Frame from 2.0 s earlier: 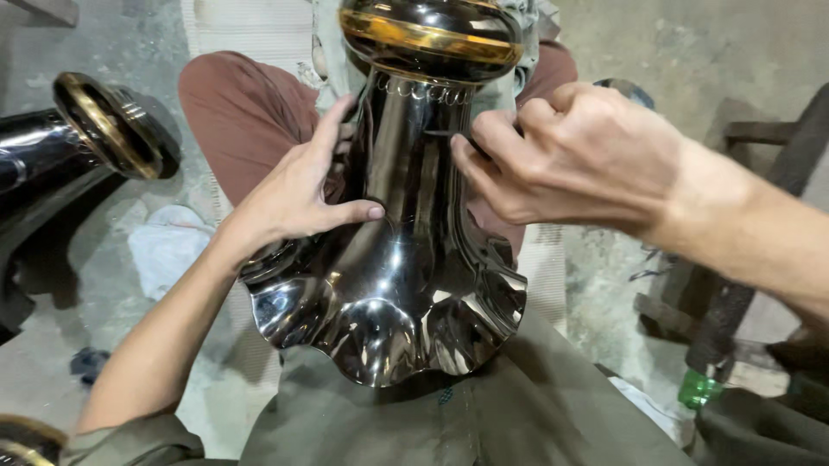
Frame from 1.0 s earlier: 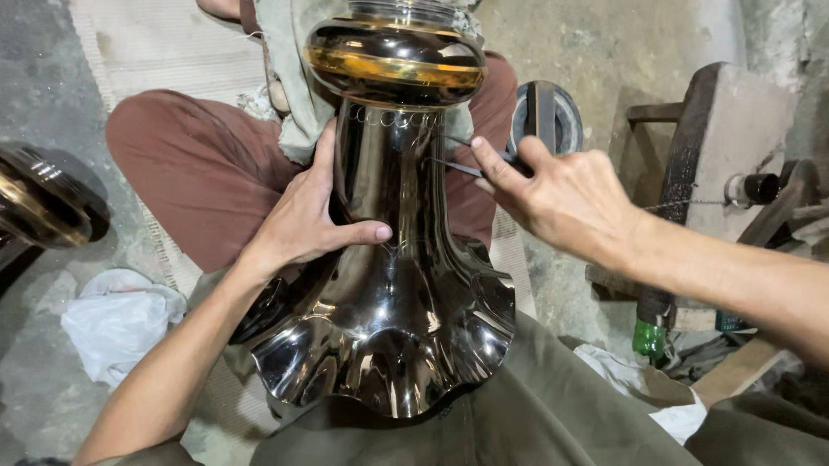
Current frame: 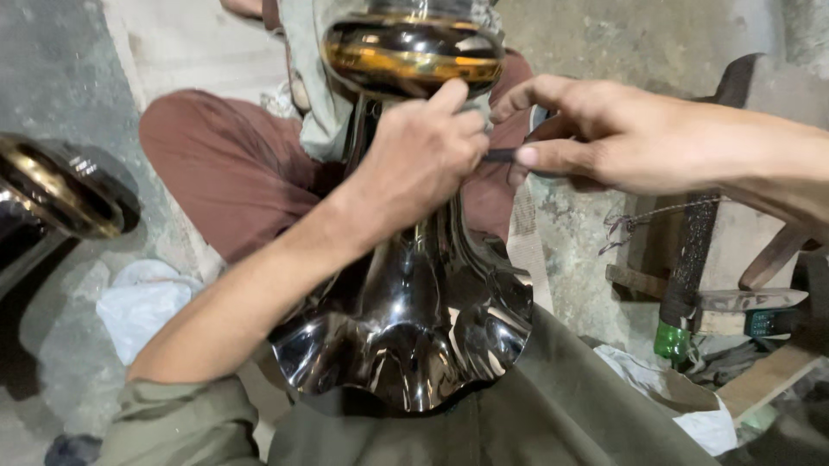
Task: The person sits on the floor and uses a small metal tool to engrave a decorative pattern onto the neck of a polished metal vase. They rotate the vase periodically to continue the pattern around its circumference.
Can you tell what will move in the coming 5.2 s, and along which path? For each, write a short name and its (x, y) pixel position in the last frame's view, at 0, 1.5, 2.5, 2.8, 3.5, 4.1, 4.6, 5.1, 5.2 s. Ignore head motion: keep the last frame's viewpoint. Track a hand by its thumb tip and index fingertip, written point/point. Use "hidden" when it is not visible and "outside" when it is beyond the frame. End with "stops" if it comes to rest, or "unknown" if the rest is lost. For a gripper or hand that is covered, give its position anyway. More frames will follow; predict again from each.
dark polished metal vase with gold bands: (409, 230) (403, 220) (394, 218) (418, 200) (406, 204) (403, 205) (402, 208) (402, 210) (394, 212)
small two-pronged metal divider tool: (508, 157) (500, 180) (496, 169) (504, 126) (521, 167) (515, 168) (506, 157) (461, 152) (463, 152)
left hand: (477, 146)/(465, 150) (382, 177)/(341, 114) (268, 276)/(263, 258) (281, 312)/(281, 315) (371, 340)/(363, 260) (428, 219)/(441, 159) (429, 218)/(440, 157) (410, 220)/(411, 158) (401, 223)/(395, 154)
right hand: (504, 151)/(487, 141) (496, 205)/(467, 157) (478, 177)/(470, 164) (488, 136)/(473, 154) (494, 189)/(491, 167) (504, 188)/(505, 141) (499, 179)/(496, 133) (478, 170)/(488, 162) (475, 170)/(487, 178)

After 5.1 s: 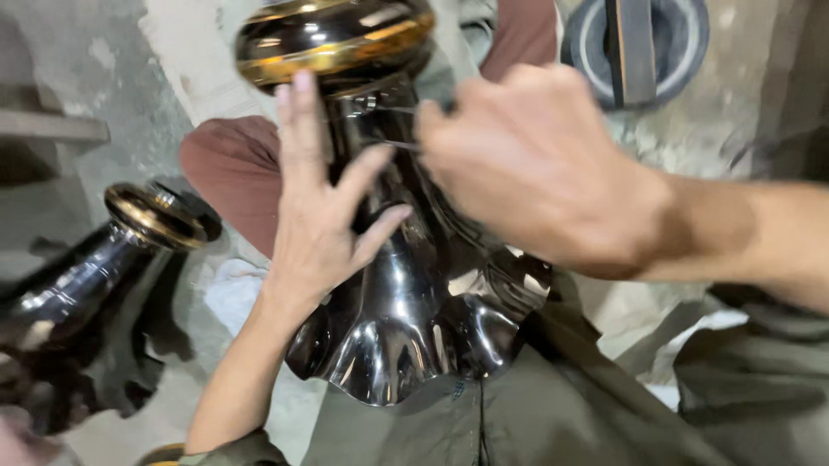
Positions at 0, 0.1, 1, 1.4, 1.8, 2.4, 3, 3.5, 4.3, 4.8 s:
dark polished metal vase with gold bands: (386, 201) (382, 202) (375, 223) (384, 202) (384, 198) (385, 203) (386, 199) (380, 213) (373, 217) (395, 197)
small two-pronged metal divider tool: (421, 132) (421, 132) (419, 130) (418, 129) (444, 137) (432, 135) (408, 129) hidden hidden (402, 125)
left hand: (404, 206)/(386, 145) (397, 210)/(372, 143) (383, 219)/(339, 146) (405, 205)/(402, 148) (424, 202)/(418, 133) (421, 201)/(415, 135) (416, 199)/(406, 141) (391, 211)/(368, 153) (389, 216)/(366, 148) (400, 215)/(317, 103)
right hand: (443, 149)/(458, 135) (434, 152)/(452, 156) (397, 170)/(415, 173) (416, 134)/(404, 97) (439, 160)/(440, 115) (429, 157)/(424, 113) (439, 126)/(429, 102) (400, 137)/(403, 132) (403, 164)/(416, 161) (426, 125)/(412, 99)

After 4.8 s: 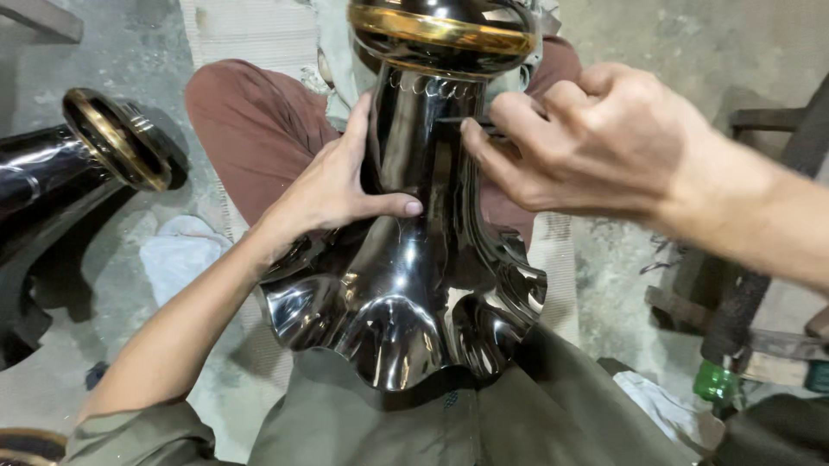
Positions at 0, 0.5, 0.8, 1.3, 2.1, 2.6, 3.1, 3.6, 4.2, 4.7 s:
dark polished metal vase with gold bands: (417, 194) (428, 199) (429, 201) (424, 197) (418, 200) (432, 199) (428, 194) (423, 203) (405, 204) (361, 229)
small two-pronged metal divider tool: (477, 126) (508, 116) (536, 145) (537, 165) (523, 138) (461, 143) (501, 160) (508, 146) (494, 135) (578, 185)
left hand: (419, 213)/(363, 85) (436, 218)/(384, 86) (441, 217)/(379, 87) (448, 210)/(384, 78) (464, 145)/(442, 95) (414, 156)/(387, 90) (410, 155)/(378, 97) (402, 165)/(370, 111) (335, 173)/(338, 136) (244, 272)/(249, 235)
right hand: (499, 133)/(493, 106) (576, 130)/(500, 110) (575, 173)/(530, 116) (513, 136)/(530, 167) (532, 144)/(525, 138) (519, 197)/(484, 152) (562, 185)/(513, 134) (552, 164)/(498, 136) (535, 163)/(528, 137) (562, 205)/(568, 170)

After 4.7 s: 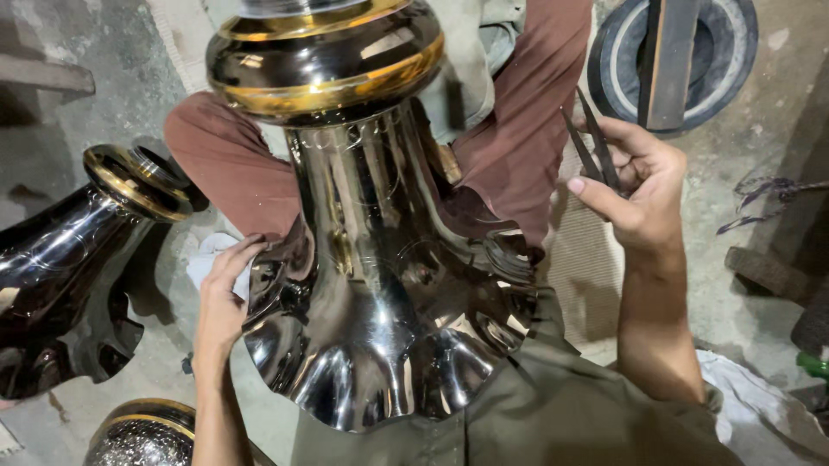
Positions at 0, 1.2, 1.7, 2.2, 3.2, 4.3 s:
dark polished metal vase with gold bands: (369, 220) (383, 210) (375, 220) (387, 217) (385, 217) (373, 233)
small two-pronged metal divider tool: (596, 153) (492, 108) (529, 158) (479, 165) (453, 160) hidden
left hand: (263, 281)/(260, 247) (330, 368)/(327, 366) (374, 311)/(344, 236) (422, 227)/(419, 165) (420, 227)/(414, 167) (389, 230)/(365, 183)
right hand: (574, 182)/(584, 132) (493, 107)/(465, 93) (515, 192)/(509, 116) (480, 190)/(465, 135) (450, 195)/(448, 136) (408, 193)/(423, 189)

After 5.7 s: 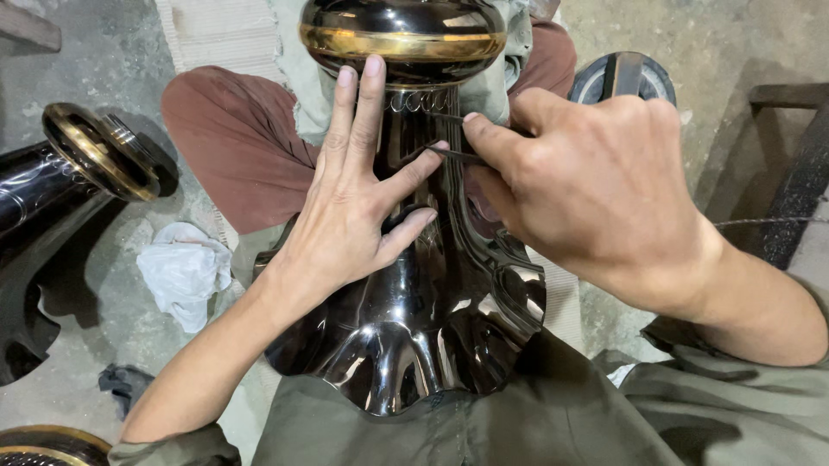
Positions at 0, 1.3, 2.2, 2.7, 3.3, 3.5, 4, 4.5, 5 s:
dark polished metal vase with gold bands: (405, 207) (385, 218) (391, 217) (389, 216) (403, 204) stops
left hand: (432, 215)/(443, 157) (392, 216)/(385, 160) (397, 217)/(391, 168) (399, 215)/(393, 166) (422, 218)/(434, 157) (426, 216)/(437, 152) (428, 216)/(439, 150) stops
right hand: (476, 181)/(475, 124) (444, 160)/(446, 157) (446, 153)/(450, 159) (443, 164)/(457, 171) (481, 148)/(474, 114) (477, 155)/(469, 112) (467, 162)/(462, 115) (464, 174)/(464, 115) (462, 176)/(464, 113)

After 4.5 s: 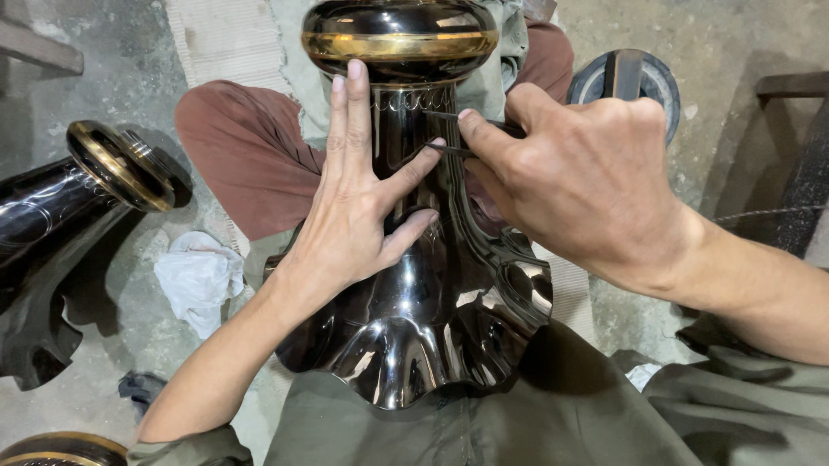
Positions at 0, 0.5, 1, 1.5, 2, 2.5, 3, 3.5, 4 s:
small two-pronged metal divider tool: (473, 138) (471, 138) (472, 136) (484, 135) (494, 133) (472, 147) (515, 157) (492, 144) hidden
left hand: (432, 214)/(443, 147) (434, 214)/(442, 147) (433, 219)/(439, 154) (406, 224)/(353, 98) (412, 231)/(349, 108) (412, 226)/(355, 96) (468, 145)/(472, 129) (406, 107)/(400, 89) (392, 55)/(376, 12)
right hand: (465, 170)/(463, 113) (463, 172)/(463, 112) (475, 163)/(468, 108) (492, 111)/(512, 90) (558, 144)/(490, 101) (502, 142)/(508, 156) (483, 127)/(501, 143) (501, 151)/(479, 121) (463, 217)/(455, 188)

